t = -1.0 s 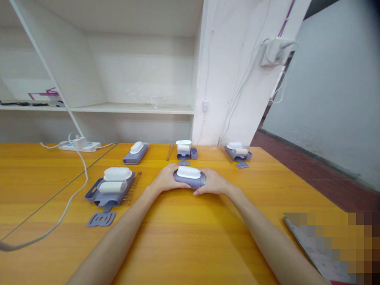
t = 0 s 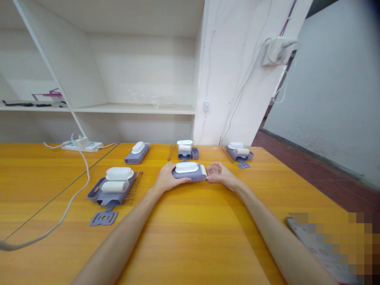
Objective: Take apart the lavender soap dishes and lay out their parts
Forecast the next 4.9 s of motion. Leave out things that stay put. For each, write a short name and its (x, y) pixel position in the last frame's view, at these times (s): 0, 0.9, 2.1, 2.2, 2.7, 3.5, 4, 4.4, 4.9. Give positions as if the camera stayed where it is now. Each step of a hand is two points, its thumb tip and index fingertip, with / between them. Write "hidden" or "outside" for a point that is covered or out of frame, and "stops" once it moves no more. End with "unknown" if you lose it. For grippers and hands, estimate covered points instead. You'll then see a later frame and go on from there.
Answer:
white oval brush: (186, 167) (188, 169) (190, 174) stops
white lint roller: (203, 169) (204, 171) (205, 177) (205, 178) (204, 181) (205, 179) stops
left hand: (188, 179)/(180, 169) (188, 182)/(182, 163) (187, 185)/(183, 165) stops
right hand: (207, 177)/(209, 165) (199, 183)/(201, 165) (197, 187)/(204, 173) (197, 188)/(204, 174) (197, 190)/(205, 177) (197, 189)/(205, 177) (197, 187)/(205, 176) (197, 187)/(204, 174) (195, 188)/(201, 170)

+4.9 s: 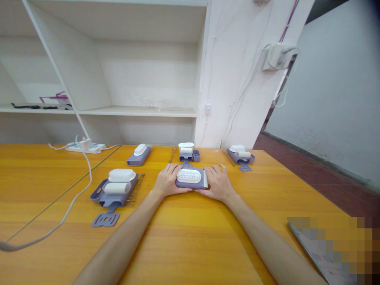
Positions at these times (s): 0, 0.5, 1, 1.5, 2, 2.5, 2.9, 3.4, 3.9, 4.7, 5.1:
white lint roller: (205, 179) (205, 179) (205, 180) (205, 181) (206, 174) (206, 173) (212, 170) (215, 169) (212, 172) (210, 174) (210, 176)
right hand: (197, 190)/(203, 173) (196, 190)/(205, 177) (196, 191)/(206, 178) (197, 192)/(207, 180) (198, 185)/(207, 169) (205, 178)/(205, 167) (211, 173)/(211, 162) (213, 170)/(214, 161) (212, 171)/(212, 163) (204, 176)/(209, 166) (207, 179)/(208, 164)

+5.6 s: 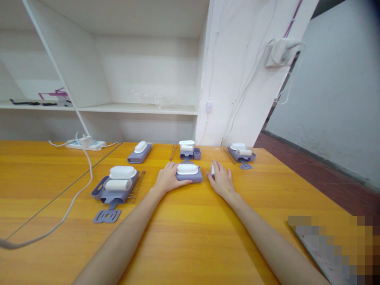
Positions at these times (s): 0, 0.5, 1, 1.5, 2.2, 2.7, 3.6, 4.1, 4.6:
white oval brush: (188, 169) (187, 169) (191, 173) (191, 176) (192, 177) (192, 177) (191, 174) (191, 174) (189, 172)
left hand: (191, 181)/(181, 170) (191, 181)/(182, 168) (192, 188)/(186, 162) (194, 188)/(190, 164) (200, 182)/(190, 167) (198, 179)/(191, 168) (200, 181)/(187, 162) (197, 179)/(189, 164) (196, 176)/(186, 163)
right hand: (210, 172)/(213, 161) (201, 178)/(204, 162) (197, 190)/(199, 166) (197, 191)/(198, 170) (196, 189)/(197, 170) stops

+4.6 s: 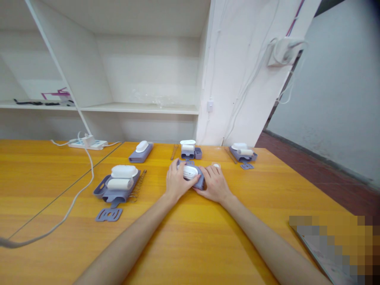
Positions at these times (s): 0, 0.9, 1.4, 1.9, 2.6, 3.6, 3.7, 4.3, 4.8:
lavender soap dish case: (192, 177) (192, 176) (191, 176) (191, 176) (192, 180) (185, 185) (184, 185) (185, 183) (186, 180)
left hand: (197, 176)/(187, 163) (196, 174)/(186, 165) (195, 174)/(185, 163) (194, 173)/(184, 163) (196, 176)/(191, 167) (188, 183)/(194, 174) (186, 184)/(195, 174) (188, 184)/(196, 173) (196, 170)/(197, 159)
right hand: (196, 187)/(199, 168) (195, 187)/(200, 168) (195, 186)/(199, 168) (194, 188)/(198, 168) (194, 191)/(198, 172) (194, 195)/(195, 176) (194, 195)/(195, 176) (195, 194)/(196, 177) (195, 188)/(198, 168)

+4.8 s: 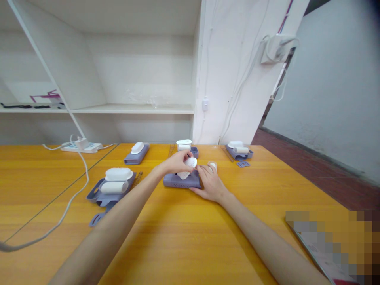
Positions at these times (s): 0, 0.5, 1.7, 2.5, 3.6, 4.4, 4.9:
lavender soap dish case: (182, 180) (184, 180) (183, 172) (184, 172) (183, 172) (184, 171) (191, 173)
white oval brush: (188, 167) (199, 170) (224, 163) (232, 164) (222, 167) (221, 170) (220, 172)
left hand: (192, 170)/(193, 159) (200, 159)/(194, 163) (186, 179)/(182, 171) (185, 178)/(180, 171) (184, 179)/(180, 170) (186, 178)/(177, 167) (192, 182)/(184, 172)
right hand: (192, 188)/(194, 168) (200, 177)/(198, 164) (222, 161)/(224, 160) (238, 158)/(227, 161) (220, 165)/(227, 161) (205, 171)/(206, 161) (198, 171)/(205, 161)

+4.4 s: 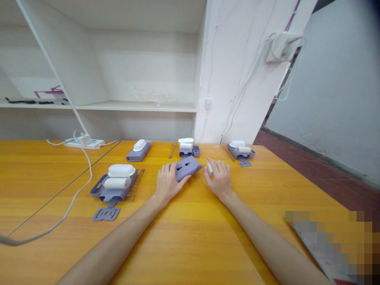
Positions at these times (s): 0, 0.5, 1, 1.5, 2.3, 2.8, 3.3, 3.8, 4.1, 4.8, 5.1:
lavender soap dish case: (186, 169) (193, 171) (190, 180) (182, 168) stops
left hand: (187, 176)/(179, 164) (194, 180)/(186, 169) (189, 171)/(186, 165) (180, 165)/(172, 161) (177, 164)/(166, 159) (175, 164)/(167, 160) (176, 164)/(167, 160) (176, 164)/(166, 159) (175, 164)/(166, 159) (176, 164)/(167, 160) (176, 164)/(169, 160)
right hand: (207, 169)/(208, 159) (200, 169)/(207, 159) (197, 171)/(201, 160) (191, 178)/(193, 164) (192, 182)/(192, 166) (192, 184)/(191, 168) (192, 184)/(190, 168) (190, 183)/(190, 169) (189, 183)/(191, 172) (189, 183)/(194, 179) (190, 185)/(194, 180)

